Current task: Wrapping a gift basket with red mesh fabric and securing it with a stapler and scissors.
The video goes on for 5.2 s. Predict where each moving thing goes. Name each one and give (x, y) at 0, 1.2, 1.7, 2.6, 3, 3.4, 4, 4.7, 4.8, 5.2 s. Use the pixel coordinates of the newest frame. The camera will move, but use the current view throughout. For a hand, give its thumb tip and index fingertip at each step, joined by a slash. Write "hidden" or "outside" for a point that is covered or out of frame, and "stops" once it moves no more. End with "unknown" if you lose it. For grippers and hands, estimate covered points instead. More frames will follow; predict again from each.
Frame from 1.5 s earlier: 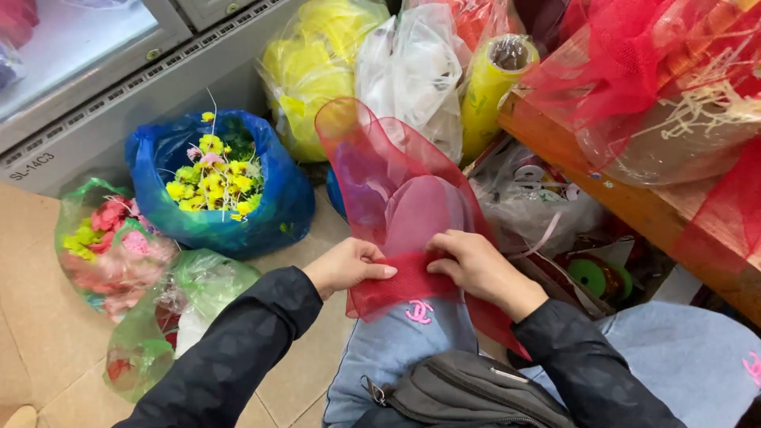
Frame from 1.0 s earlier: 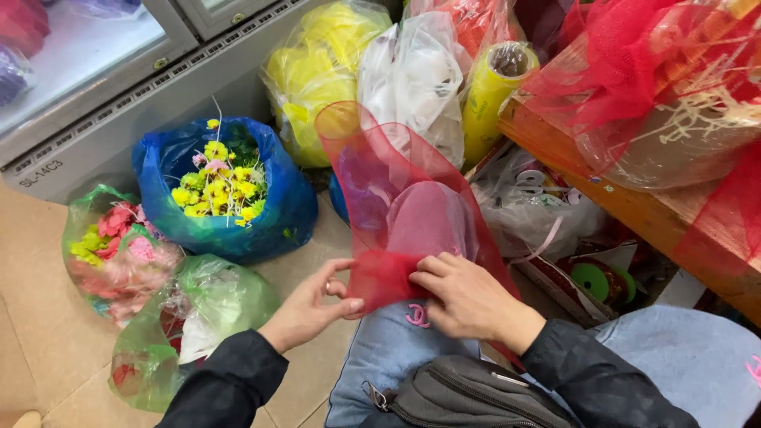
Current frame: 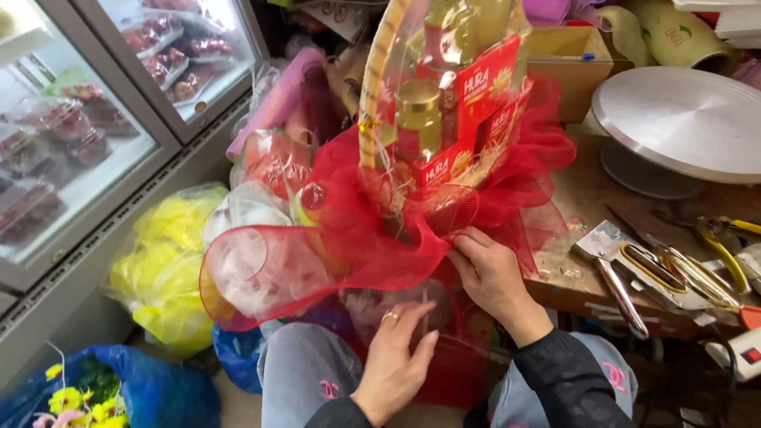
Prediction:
red mesh fabric: (392, 256) (402, 243) (403, 245) (401, 250) (410, 249) (410, 249) (410, 249) (427, 281) (426, 282) (409, 261)
wicker gift basket with jars: (442, 125) (442, 125) (442, 125) (442, 125) (438, 124) (436, 120) (461, 119) (439, 124) stops
metal staple gun: (628, 269) (628, 269) (618, 254) (474, 269) (478, 262) (478, 263) (614, 255) stops
left hand: (432, 335)/(434, 305) (439, 259)/(443, 228) (436, 262)/(442, 238) (441, 281)/(445, 264) (396, 46)/outside (385, 55)/(374, 10) (428, 85)/(392, 20) (262, 313)/(259, 257) (265, 290)/(277, 264) (232, 327)/(261, 286)
right hand: (446, 249)/(444, 244) (525, 245)/(540, 224) (619, 289)/(640, 267) (456, 275)/(460, 275) (452, 270)/(451, 265) (445, 262)/(464, 276) (587, 276)/(631, 263) (329, 399)/(322, 391) (298, 390)/(283, 384) (276, 320)/(265, 287)

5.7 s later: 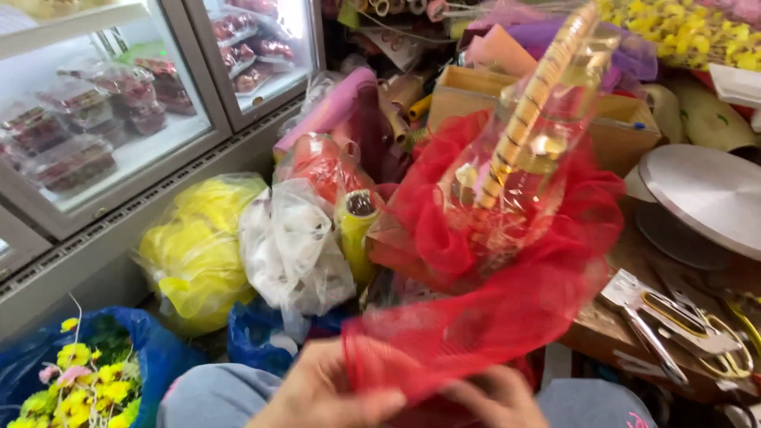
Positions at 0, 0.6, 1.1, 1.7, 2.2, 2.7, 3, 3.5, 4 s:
red mesh fabric: (476, 327) (424, 297) (442, 291) (468, 292) (476, 286) (476, 283) (484, 273) stops
metal staple gun: (660, 319) (660, 319) (660, 319) (660, 319) (660, 319) (660, 319) (641, 305) (547, 352) (509, 312)
left hand: (400, 401)/(416, 377) (392, 376)/(378, 313) (415, 338)/(406, 349) (498, 319)/(507, 305) (502, 295)/(503, 286) (504, 280)/(503, 274) (502, 274)/(501, 271) (491, 272)/(492, 274) (479, 270)/(473, 266)
right hand: (442, 386)/(431, 371) (449, 340)/(460, 289) (493, 353)/(511, 308) (502, 333)/(478, 297) (497, 280)/(485, 251) (547, 303)/(541, 257) (611, 349)/(652, 303) (559, 359)/(543, 349) (487, 313)/(498, 317)

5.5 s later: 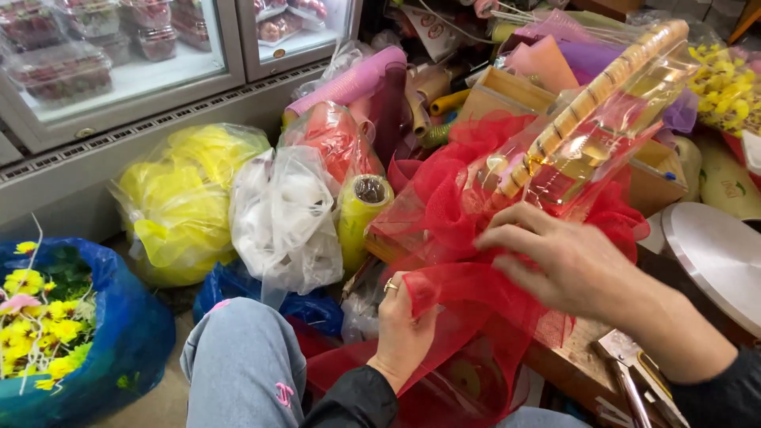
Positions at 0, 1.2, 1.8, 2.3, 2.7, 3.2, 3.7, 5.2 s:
red mesh fabric: (464, 273) (485, 249) (496, 250) (525, 243) (521, 244) (519, 255) (523, 259) (584, 277)
wicker gift basket with jars: (565, 155) (565, 155) (565, 155) (565, 155) (565, 155) (565, 155) (565, 155) (593, 183)
metal staple gun: (636, 374) (636, 374) (636, 374) (636, 374) (636, 374) (636, 374) (641, 373) (536, 332)
left hand: (432, 297)/(431, 284) (465, 309)/(481, 260) (477, 296)/(480, 253) (489, 290)/(481, 250) (489, 296)/(488, 261) (475, 280)/(485, 250) (470, 285)/(491, 250) (639, 140)/(584, 147)
right hand: (496, 274)/(481, 247) (546, 238)/(529, 246) (520, 241)/(501, 219) (496, 276)/(503, 282) (503, 257)/(511, 258) (554, 342)/(587, 323) (631, 397)/(642, 386) (510, 333)/(525, 338)

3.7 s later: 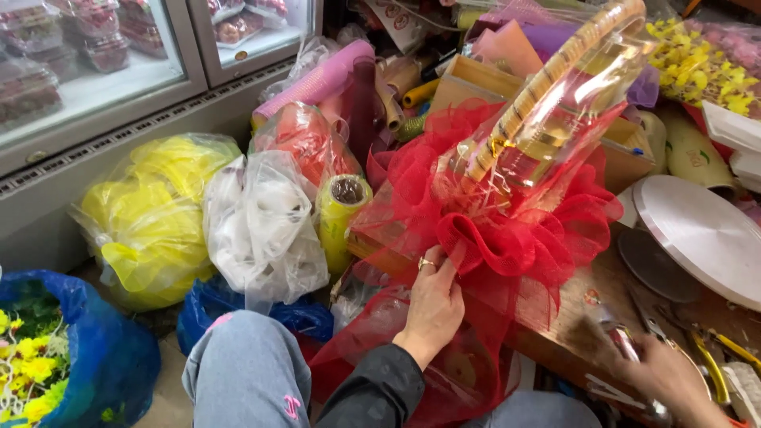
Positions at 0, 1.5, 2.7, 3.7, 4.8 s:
red mesh fabric: (499, 247) (556, 265) (556, 265) (556, 265) (459, 290)
wicker gift basket with jars: (529, 143) (576, 165) (577, 164) (555, 154) (526, 175)
metal staple gun: (621, 345) (513, 318) (485, 312) (628, 353) (628, 353)
left hand: (450, 279)/(467, 242) (599, 122)/(548, 132) (599, 130)/(558, 137) (586, 117)/(547, 121) (418, 357)/(423, 316)
right hand: (613, 368)/(623, 356) (493, 321)/(508, 324) (474, 305)/(485, 304) (579, 347)/(603, 341) (460, 352)/(460, 340)

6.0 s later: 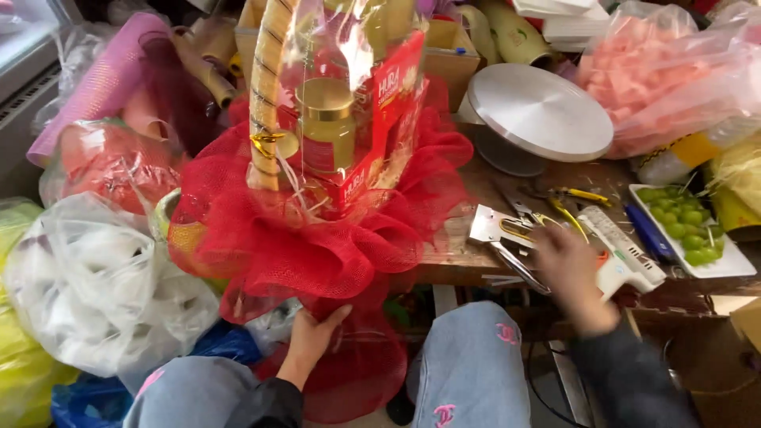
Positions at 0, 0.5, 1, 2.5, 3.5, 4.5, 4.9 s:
red mesh fabric: (327, 264) (337, 267) (350, 253) (361, 247) (352, 249) (345, 248) (355, 237)
gold-handled scissors: (529, 218) (539, 225) (579, 223) (429, 318) (413, 320) (387, 332) (384, 346)
left hand: (348, 307)/(338, 313) (350, 307)/(339, 297) (348, 305)/(344, 297) (348, 308)/(343, 296) (344, 322)/(342, 297) (341, 350)/(344, 322) (345, 361)/(340, 330)
right hand: (533, 248)/(527, 238) (538, 235)/(550, 243) (566, 232)/(565, 233) (439, 373)/(438, 301) (419, 357)/(427, 311) (392, 365)/(392, 333) (395, 371)/(403, 355)

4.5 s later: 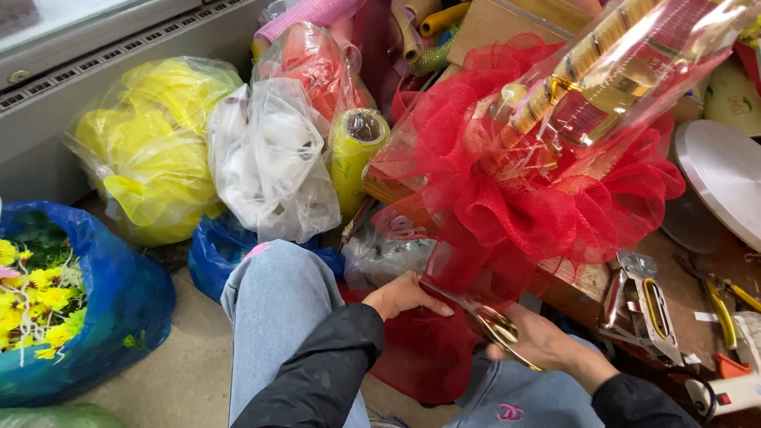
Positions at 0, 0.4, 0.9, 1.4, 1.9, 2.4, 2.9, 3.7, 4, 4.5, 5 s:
red mesh fabric: (505, 226) (507, 222) (487, 214) (487, 214) (487, 214) (487, 214) (465, 262) (445, 263) (451, 272) (449, 279) (470, 265)
wicker gift basket with jars: (583, 101) (583, 101) (583, 101) (608, 96) (563, 134) (552, 138) stops
metal staple gun: (642, 307) (642, 307) (642, 307) (642, 307) (642, 307) (642, 307) (642, 307) (642, 307) (642, 307) (642, 307) (632, 282)
gold-handled scissors: (487, 321) (481, 331) (705, 374) (695, 334) stops
left hand: (449, 312)/(457, 291) (436, 325)/(438, 296) (350, 224)/(344, 213) (684, 50)/(593, 7) outside/(726, 113) (429, 305)/(428, 297) (481, 350)/(485, 327) (505, 343)/(493, 328) (506, 287)/(498, 272) (480, 281)/(484, 263) (472, 287)/(473, 276)
right hand: (485, 351)/(489, 325) (486, 358)/(495, 349) (693, 388)/(709, 398) (648, 252)/(625, 228) (678, 210)/(631, 192) (621, 353)/(616, 347) (534, 307)/(536, 281) (507, 287)/(507, 295) (504, 280)/(503, 284) (535, 318)/(532, 311) (622, 288)/(638, 302)

